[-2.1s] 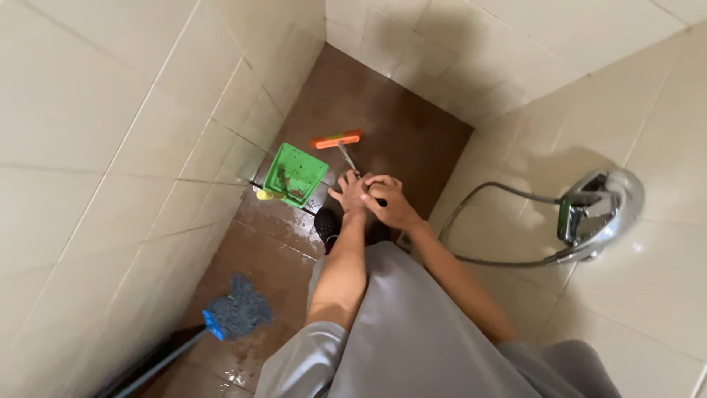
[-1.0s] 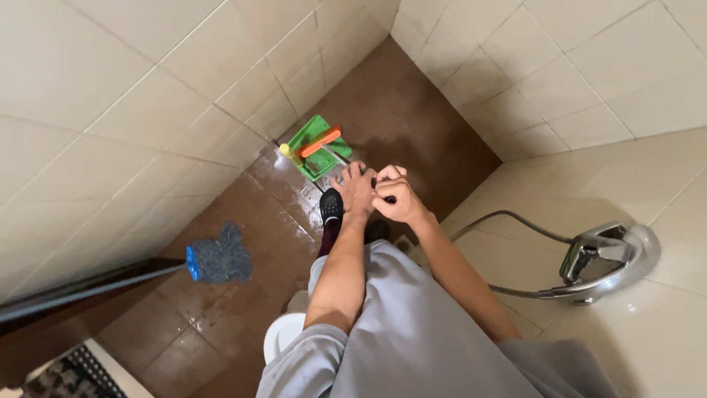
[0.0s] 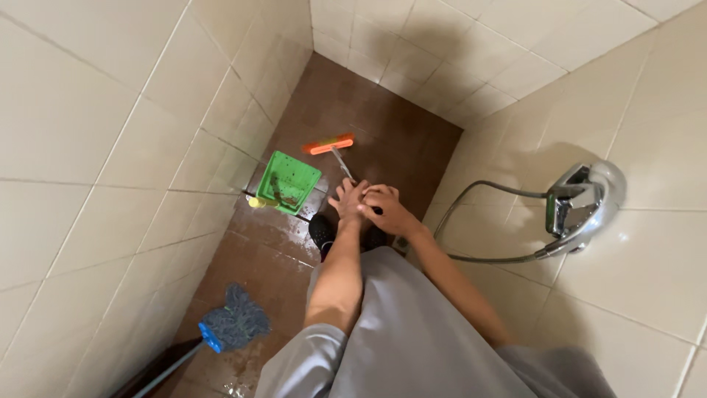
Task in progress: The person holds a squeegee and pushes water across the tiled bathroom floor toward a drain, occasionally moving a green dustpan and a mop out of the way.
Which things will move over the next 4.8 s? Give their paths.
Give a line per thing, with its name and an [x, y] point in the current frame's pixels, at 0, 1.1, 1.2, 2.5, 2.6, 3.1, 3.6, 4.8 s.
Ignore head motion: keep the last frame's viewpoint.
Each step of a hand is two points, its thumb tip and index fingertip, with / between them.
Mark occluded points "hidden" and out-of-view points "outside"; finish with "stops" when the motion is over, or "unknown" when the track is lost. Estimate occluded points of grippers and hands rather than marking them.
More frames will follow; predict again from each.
orange-headed broom with a long handle: [338, 158] [299, 198] [300, 197] [329, 190] [328, 186] [335, 161] [354, 156] [418, 163]
left hand: [369, 198]/[368, 189] [345, 212]/[342, 205] [346, 211]/[344, 205] [375, 205]/[372, 197] [374, 202]/[371, 194] [373, 191]/[372, 174] [379, 200]/[380, 182] [448, 206]/[445, 197]
right hand: [362, 212]/[363, 211] [349, 231]/[357, 229] [351, 231]/[361, 228] [377, 219]/[387, 217] [376, 216]/[386, 214] [382, 192]/[389, 197] [386, 205]/[385, 198] [465, 217]/[465, 205]

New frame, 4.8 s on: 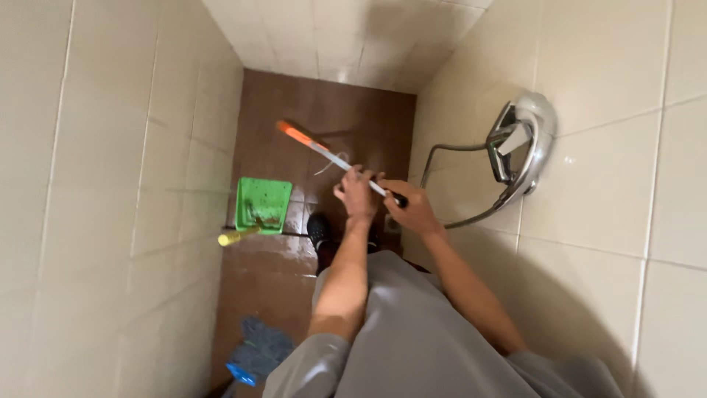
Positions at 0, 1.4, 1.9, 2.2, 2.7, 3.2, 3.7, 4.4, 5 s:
orange-headed broom with a long handle: [329, 156] [290, 168] [266, 163] [321, 149] [345, 174] [318, 187] [243, 209] [205, 183] [224, 199]
left hand: [381, 184]/[375, 176] [329, 179]/[327, 173] [325, 181]/[317, 164] [362, 181]/[362, 170] [372, 204]/[374, 194] [360, 201]/[359, 191] [308, 209]/[298, 202] [274, 193]/[270, 182] [279, 202]/[272, 201]
right hand: [388, 195]/[384, 184] [320, 181]/[321, 175] [324, 175]/[322, 167] [366, 184]/[366, 175] [365, 209]/[365, 199] [355, 205]/[352, 199] [299, 221]/[293, 216] [261, 211]/[256, 202] [258, 225]/[251, 216]

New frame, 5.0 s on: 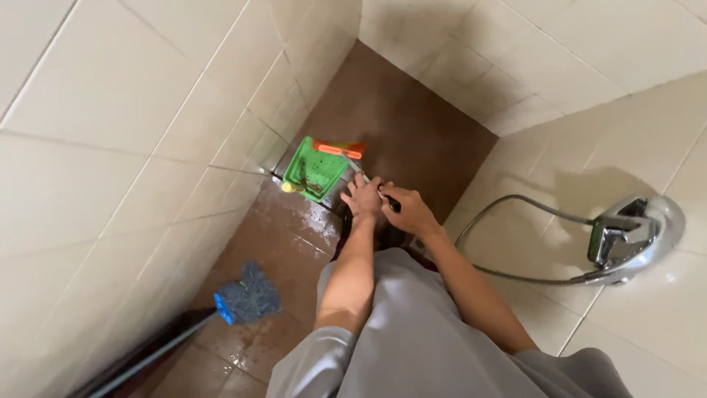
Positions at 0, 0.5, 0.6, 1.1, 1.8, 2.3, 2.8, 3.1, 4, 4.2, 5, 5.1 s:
orange-headed broom with a long handle: [351, 163] [363, 174] [367, 172] [419, 111] [415, 40] outside [389, 24] [387, 42] [398, 55] [405, 48] [388, 74] [387, 75]
left hand: [389, 188]/[380, 184] [414, 192]/[405, 184] [421, 181]/[413, 176] [453, 155]/[448, 142] [438, 80]/[437, 64] [434, 22]/[423, 25] [432, 35]/[424, 36] [433, 46]/[426, 45] [447, 42]/[444, 45] [452, 41]/[448, 46] [434, 73]/[426, 77] [431, 75]/[425, 79]
right hand: [384, 202]/[382, 190] [426, 198]/[425, 189] [438, 189]/[436, 182] [459, 160]/[462, 149] [445, 65]/[447, 63] [444, 24]/[443, 25] [439, 34]/[451, 26] [432, 42]/[444, 37] [473, 41]/[480, 34] [481, 40]/[487, 34] [448, 61]/[453, 58] [446, 63]/[451, 61]

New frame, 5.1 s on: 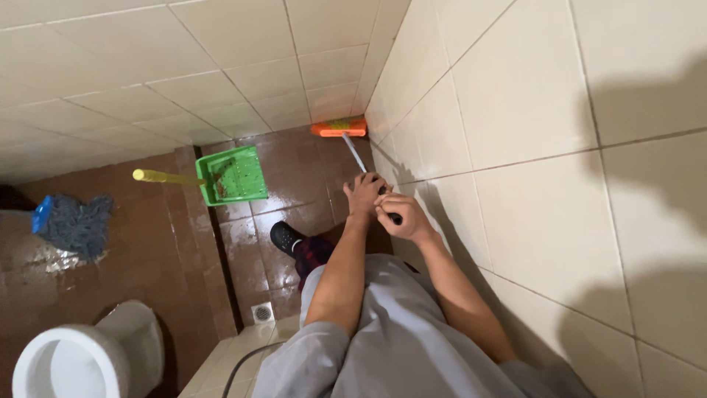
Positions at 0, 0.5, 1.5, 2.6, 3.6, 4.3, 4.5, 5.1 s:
orange-headed broom with a long handle: [353, 150] [353, 148] [327, 157] [366, 154] [376, 138] [322, 133] [323, 133] [390, 162]
left hand: [389, 190]/[385, 185] [387, 183]/[381, 185] [395, 191]/[384, 186] [401, 185]/[401, 181] [401, 168]/[396, 175] [377, 159]/[373, 166] [385, 158]/[378, 168] [412, 193]/[416, 184]
right hand: [378, 211]/[383, 214] [370, 201]/[375, 204] [394, 185]/[394, 197] [387, 180]/[395, 188] [364, 184]/[378, 191] [369, 184]/[375, 191] [379, 188]/[386, 197] [397, 193]/[404, 200]

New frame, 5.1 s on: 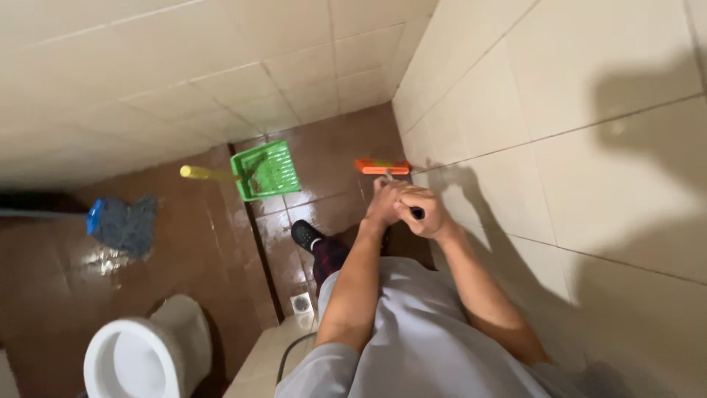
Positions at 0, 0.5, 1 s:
orange-headed broom with a long handle: [388, 175] [399, 182] [363, 171]
left hand: [411, 203]/[415, 195] [411, 210]/[414, 196] [375, 205]/[379, 192]
right hand: [398, 205]/[406, 211] [393, 212]/[400, 215] [350, 210]/[361, 216]

